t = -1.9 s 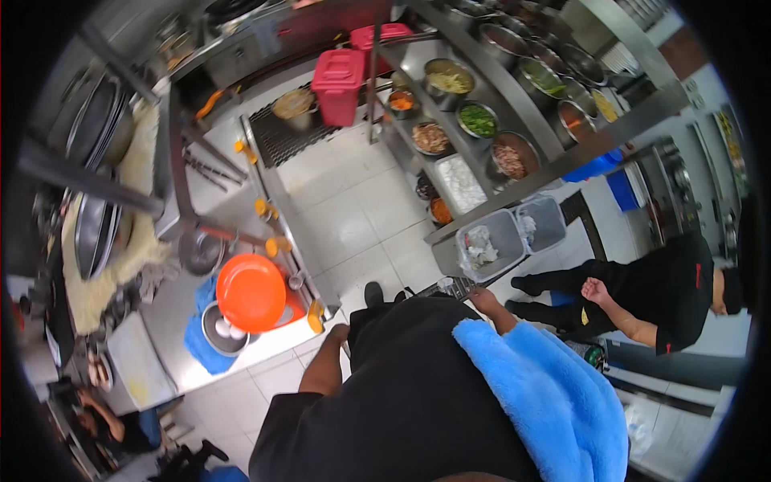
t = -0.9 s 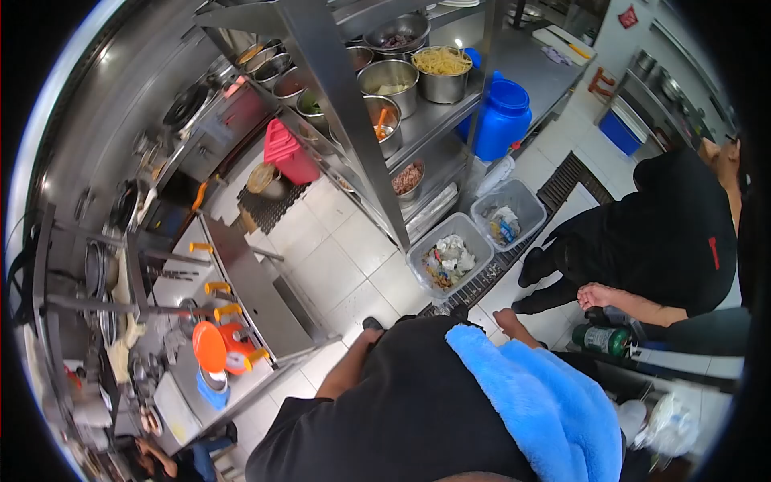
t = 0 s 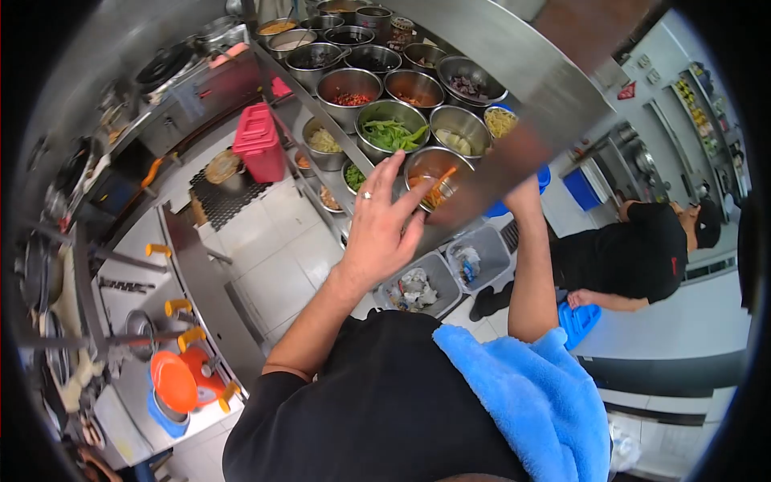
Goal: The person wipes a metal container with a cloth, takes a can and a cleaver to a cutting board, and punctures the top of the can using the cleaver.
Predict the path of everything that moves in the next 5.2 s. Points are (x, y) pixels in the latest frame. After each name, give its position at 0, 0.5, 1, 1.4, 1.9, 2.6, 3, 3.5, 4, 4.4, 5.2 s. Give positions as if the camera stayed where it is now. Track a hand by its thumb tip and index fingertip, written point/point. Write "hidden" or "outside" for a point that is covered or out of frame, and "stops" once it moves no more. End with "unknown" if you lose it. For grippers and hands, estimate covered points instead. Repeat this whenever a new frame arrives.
small steel container: (459, 133) (458, 134) (465, 126) (526, 158) (535, 264) (469, 306) (452, 317) (451, 299) (417, 331) (235, 456) (169, 476)
left hand: (417, 213)/(427, 181) (413, 218)/(414, 200) (417, 217)/(420, 201) (412, 221)/(419, 205) (412, 215)/(424, 191) (377, 344)/(359, 322) (373, 434)/(363, 433) (377, 444)/(375, 442) (331, 453)/(331, 451) (339, 469)/(343, 467) outside/(165, 470)
right hand: (492, 158)/(497, 147) (473, 171)/(470, 161) (472, 160)/(475, 153) (540, 205)/(549, 192) (529, 298)/(536, 292) (473, 320)/(477, 313) (440, 317)/(447, 306) (443, 302)/(448, 287) (410, 329)/(423, 312) (260, 464)/(250, 461) (177, 473)/(166, 470)

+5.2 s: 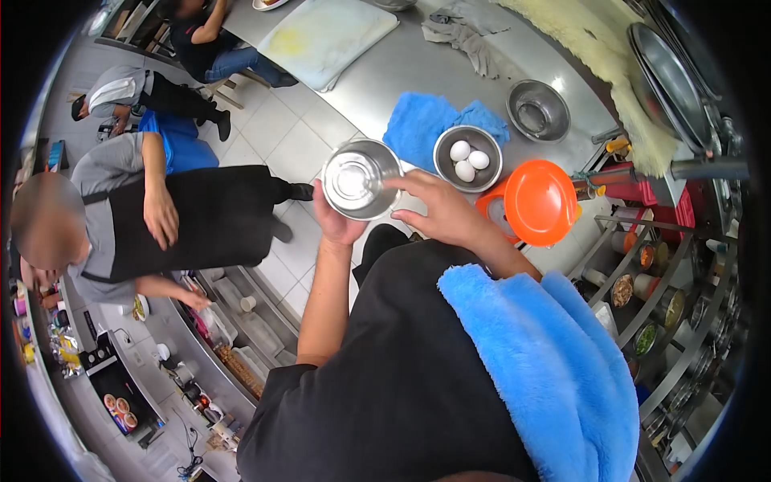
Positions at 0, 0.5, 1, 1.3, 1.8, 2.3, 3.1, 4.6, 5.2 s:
small steel container: (361, 180) (306, 82) (337, 46) (341, 41) (314, 33) (286, 36) (302, 41) (317, 23) (390, 68)
small blue cloth: (417, 127) (415, 112) (368, 38) (354, 36) (299, 10) (266, 62) (274, 56) (366, 51) (420, 90)
left hand: (310, 180)/(352, 155) (271, 81)/(303, 67) (309, 30)/(344, 37) (324, 20)/(359, 30) (304, 12)/(327, 25) (287, 14)/(311, 28) (305, 18)/(328, 34) (310, 4)/(325, 9) (303, 52)/(319, 59)
right hand: (399, 213)/(390, 186) (394, 135)/(415, 108) (370, 31)/(379, 29) (334, 40)/(340, 42) (290, 29)/(298, 20) (275, 41)/(282, 38) (280, 38)/(287, 38) (352, 56)/(381, 41) (382, 84)/(394, 83)

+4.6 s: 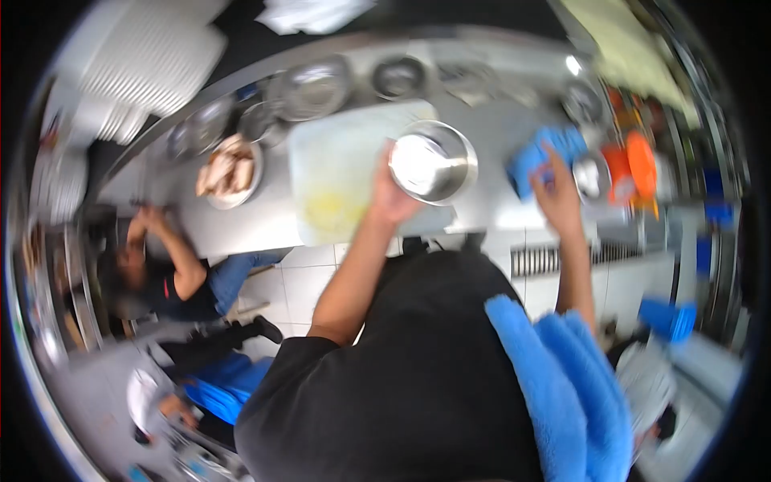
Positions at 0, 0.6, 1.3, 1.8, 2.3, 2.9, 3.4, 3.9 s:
small steel container: (431, 163) (505, 156) hidden hidden hidden hidden hidden hidden
left hand: (383, 144)/(425, 140) (432, 207)/(439, 200) (329, 378)/(330, 360) outside outside outside stops
right hand: (531, 177)/(543, 146) (515, 177)/(521, 169) (333, 327)/(330, 296) outside outside outside unknown

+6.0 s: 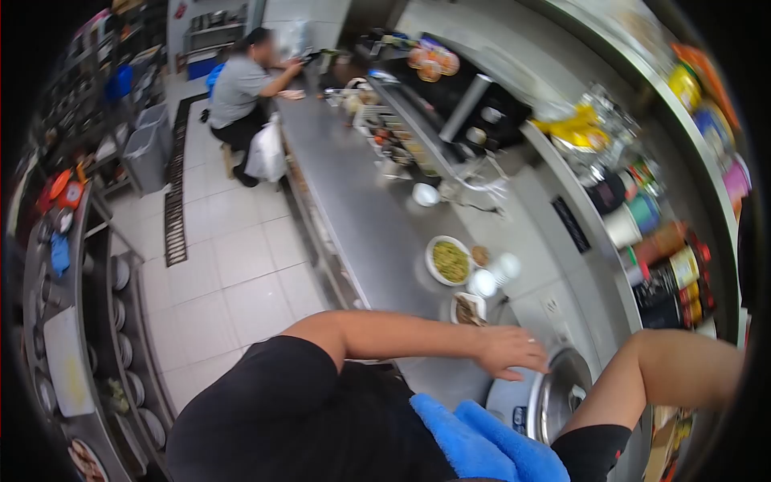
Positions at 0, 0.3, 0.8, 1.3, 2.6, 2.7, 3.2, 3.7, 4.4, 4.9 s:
green can of pineapple chunks: hidden hidden hidden (93, 253) (25, 252) (25, 248) (25, 238) (26, 237) (30, 246) (30, 248)

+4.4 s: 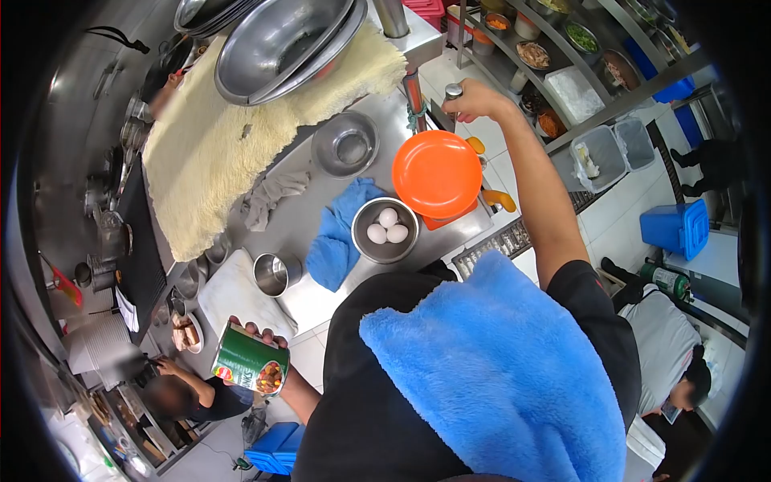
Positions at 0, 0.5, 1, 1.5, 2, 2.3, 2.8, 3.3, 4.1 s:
green can of pineapple chunks: (252, 359) (251, 359) (250, 354) (234, 348) (218, 360) (205, 364) (202, 360) (224, 343) (222, 343)
steel cleaver: (446, 108) (450, 111) (504, 81) (467, 258) (215, 358) (228, 340) (249, 330) (250, 321) (262, 317)
left hand: (226, 383)/(232, 316) (225, 381)/(233, 314) (229, 380)/(232, 320) (215, 365)/(224, 332) (206, 368)/(213, 350) (193, 374)/(199, 348) (197, 372)/(193, 346) (237, 349)/(211, 342) (228, 355)/(204, 332)
right hand: (444, 108)/(451, 107) (452, 107)/(457, 106) (567, 83)/(557, 76) (602, 341)/(591, 276) (218, 366)/(217, 356) (242, 357)/(243, 344) (267, 357)/(279, 358) (266, 358)/(275, 361) (273, 355)/(281, 358)

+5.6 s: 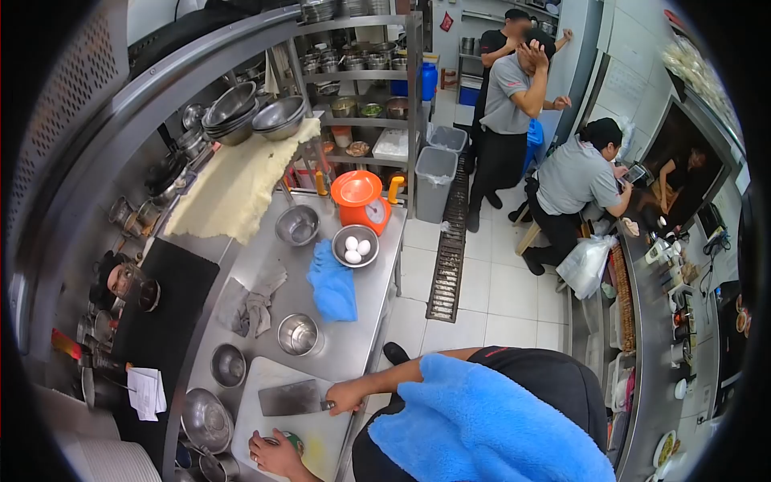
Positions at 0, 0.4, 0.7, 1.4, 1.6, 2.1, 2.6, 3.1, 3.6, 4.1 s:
green can of pineapple chunks: (289, 445) (287, 445) (288, 446) (287, 447) (284, 448) (255, 461) stops
steel cleaver: (293, 398) (289, 397) (292, 408) (296, 415) (293, 412) (294, 393) (287, 404) (292, 383) (293, 398) (293, 389)
left hand: (275, 433)/(255, 435) (266, 429)/(246, 430) (264, 432)/(243, 432) (265, 439)/(245, 442) (266, 442)/(245, 440) (273, 447)/(254, 440) (246, 447)/(221, 449) (283, 439)/(254, 443) (296, 450)/(258, 444) (295, 454)/(255, 453)
right hand: (333, 414)/(343, 409) (328, 422)/(339, 418) (333, 432)/(343, 426) (338, 428)/(347, 421) (337, 429)/(344, 424) (340, 413)/(350, 409) (334, 417)/(342, 412) (334, 408)/(344, 406) stops

